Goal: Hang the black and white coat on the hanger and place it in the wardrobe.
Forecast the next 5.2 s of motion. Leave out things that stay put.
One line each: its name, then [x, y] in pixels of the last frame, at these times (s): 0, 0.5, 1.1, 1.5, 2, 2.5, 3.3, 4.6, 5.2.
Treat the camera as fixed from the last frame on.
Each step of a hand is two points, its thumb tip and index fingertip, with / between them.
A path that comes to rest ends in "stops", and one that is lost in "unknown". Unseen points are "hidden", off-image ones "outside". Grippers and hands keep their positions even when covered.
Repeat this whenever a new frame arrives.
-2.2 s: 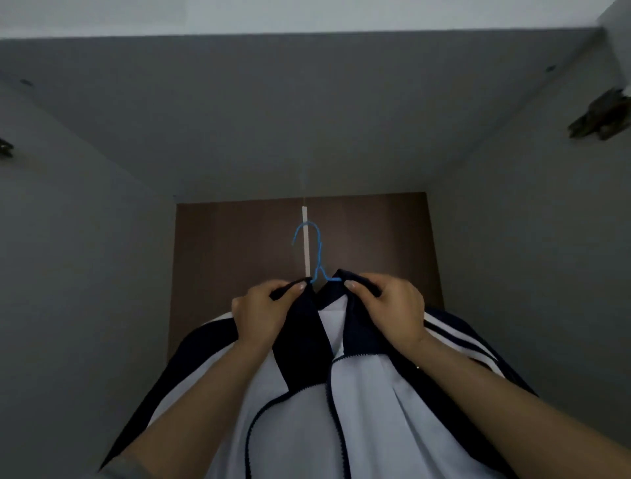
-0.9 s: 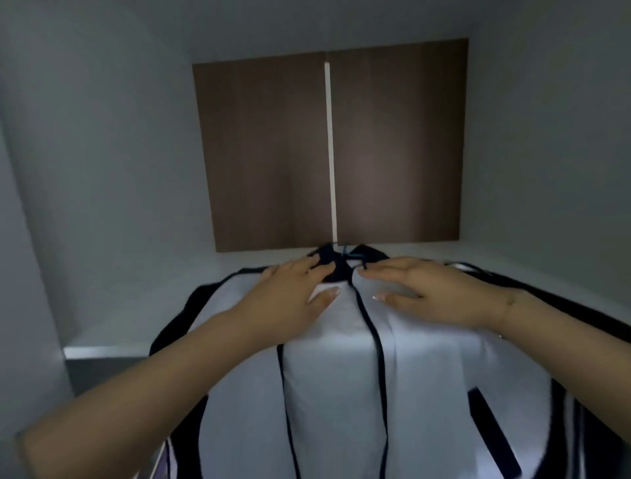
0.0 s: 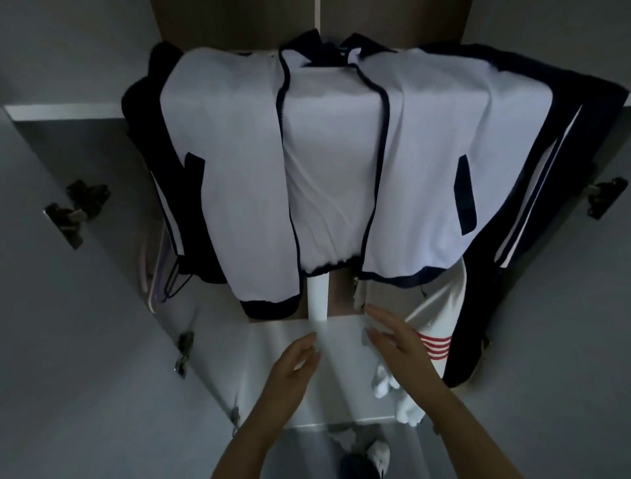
black and white coat: [340, 168] [336, 170] [348, 187] [350, 189] [351, 187] [356, 194] [351, 192] [331, 194] [328, 185]
left hand: [319, 350]/[319, 333] [304, 319]/[310, 312] [350, 349]/[338, 305] [352, 324]/[348, 302] [352, 326]/[349, 305] [363, 357]/[361, 351] [323, 339]/[328, 353] [312, 350]/[315, 362] [310, 322]/[315, 348]
right hand: [366, 329]/[359, 310] [363, 298]/[358, 290] [367, 345]/[347, 335] [370, 329]/[354, 320] [368, 334]/[355, 322] [375, 349]/[365, 349] [342, 319]/[347, 331] [329, 344]/[335, 347] [328, 337]/[327, 358]

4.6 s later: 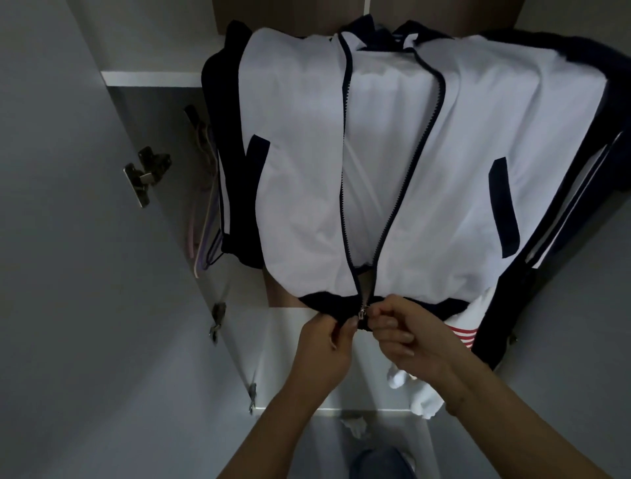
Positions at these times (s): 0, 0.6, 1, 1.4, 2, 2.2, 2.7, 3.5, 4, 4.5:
black and white coat: [385, 168] [384, 160] [389, 163] [386, 160] [391, 182] [385, 188] [398, 177] [394, 171] [396, 136] [400, 109]
left hand: [350, 317]/[353, 327] [354, 288]/[357, 311] [364, 299]/[372, 322] [360, 299]/[366, 320] [363, 350]/[364, 369] [338, 338]/[344, 363] [381, 220]/[361, 240] [385, 127]/[377, 134] [412, 29]/[389, 43] [412, 54]/[390, 63]
right hand: [370, 309]/[376, 313] [373, 301]/[369, 322] [383, 288]/[387, 315] [366, 314]/[365, 325] [399, 264]/[398, 273] [401, 202]/[394, 222] [402, 170]/[404, 183] [428, 32]/[435, 28] [421, 6]/[424, 0] outside

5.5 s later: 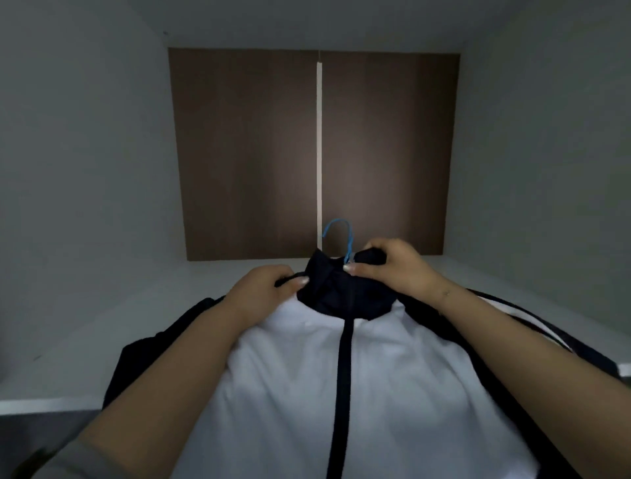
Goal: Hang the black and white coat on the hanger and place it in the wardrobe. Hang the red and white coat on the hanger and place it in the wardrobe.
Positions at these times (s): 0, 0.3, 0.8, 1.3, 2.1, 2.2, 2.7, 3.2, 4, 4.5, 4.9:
black and white coat: [345, 395] [346, 440] outside outside outside outside outside stops
blue hanger: [349, 257] [370, 266] [342, 457] outside [431, 395] stops
left hand: [307, 278]/[288, 294] [301, 297]/[291, 317] outside outside outside/[415, 476] outside outside unknown
right hand: [343, 267]/[360, 265] [395, 296]/[404, 290] outside outside [448, 466]/[457, 471] outside outside unknown

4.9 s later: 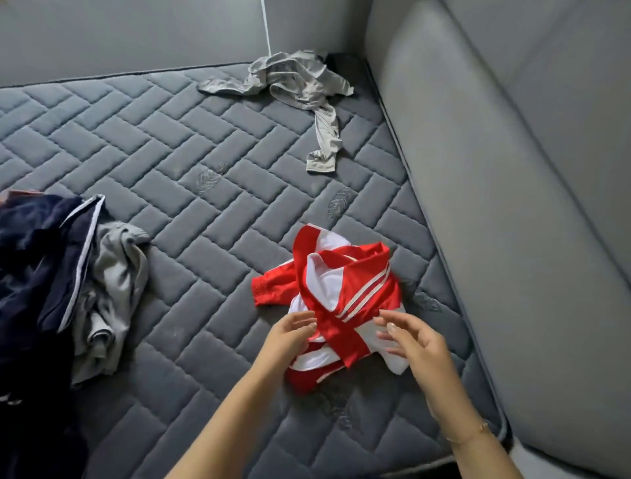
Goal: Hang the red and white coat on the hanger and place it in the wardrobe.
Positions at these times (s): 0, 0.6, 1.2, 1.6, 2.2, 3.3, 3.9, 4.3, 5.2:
red and white coat: [333, 301] [340, 292] [319, 332] outside hidden hidden hidden hidden hidden
left hand: [316, 327]/[318, 316] [326, 284]/[326, 289] [303, 301]/[306, 300] outside unknown
right hand: [387, 326]/[378, 314] [389, 294]/[384, 284] [332, 312]/[316, 304] unknown

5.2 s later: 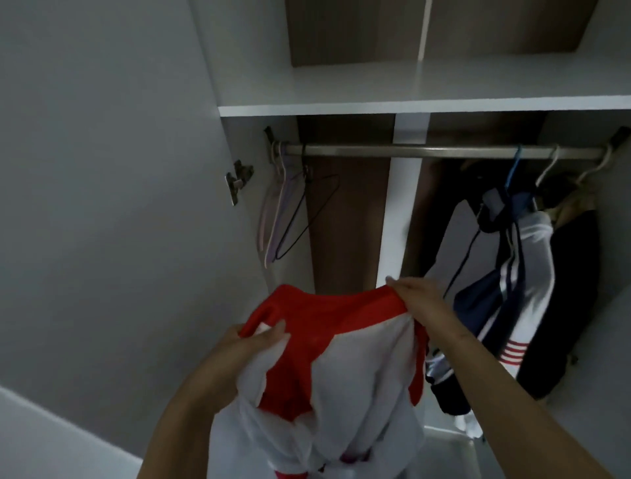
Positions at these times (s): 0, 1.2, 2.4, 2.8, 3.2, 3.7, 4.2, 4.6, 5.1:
red and white coat: [330, 380] [292, 278] [295, 404] [352, 399] [381, 447] [365, 420] [331, 365] [315, 370] [393, 364]
black wire hanger: [308, 198] [338, 209] [395, 377] [404, 386] [394, 351] [381, 301] [306, 195] [270, 254] [342, 287]
left hand: [292, 328]/[292, 332] [282, 237]/[285, 244] [270, 315]/[282, 317] [363, 334]/[356, 325] [314, 346]/[317, 336] [362, 294]/[351, 292] [279, 224]/[292, 231] [231, 265]/[235, 281] [323, 286]/[312, 290]
right hand: [387, 274]/[384, 299] [338, 184]/[334, 197] [398, 348]/[425, 374] [374, 365]/[421, 388] [391, 308]/[391, 343] [389, 253]/[383, 270] [326, 349]/[331, 292] [375, 314]/[368, 304] [425, 247]/[443, 254]

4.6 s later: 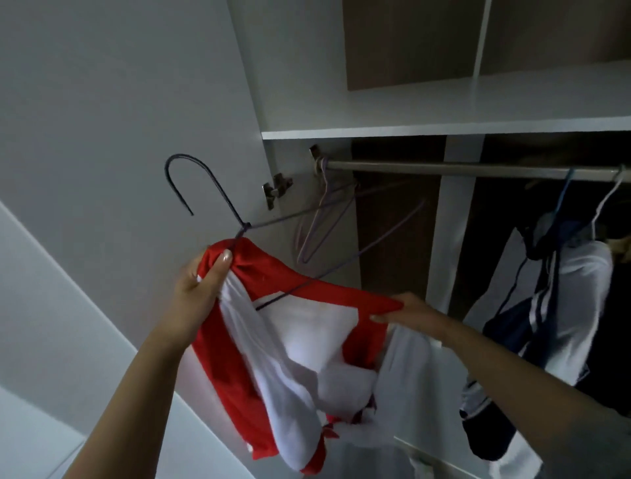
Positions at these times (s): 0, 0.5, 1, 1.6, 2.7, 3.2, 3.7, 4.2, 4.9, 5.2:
red and white coat: [296, 351] [365, 362] [385, 350] [401, 286] [378, 287] [375, 249] [451, 69] [482, 89] [466, 124] [455, 130]
black wire hanger: [281, 252] [349, 291] [383, 271] [397, 172] [393, 153] [416, 118] outside [510, 8] [482, 61] [478, 55]
left hand: [228, 251]/[237, 265] [310, 282]/[304, 285] [346, 260]/[345, 263] [379, 199]/[380, 217] [372, 169]/[374, 190] [352, 151]/[363, 125] outside [486, 13]/[484, 25] [455, 33]/[464, 61] [456, 32]/[453, 48]
right hand: [372, 320]/[370, 311] [424, 263]/[438, 271] [433, 264]/[418, 252] [450, 181]/[449, 190] [427, 181]/[424, 181] [444, 123]/[458, 139] outside [529, 15]/[527, 18] [483, 58]/[485, 72] [485, 63]/[491, 68]

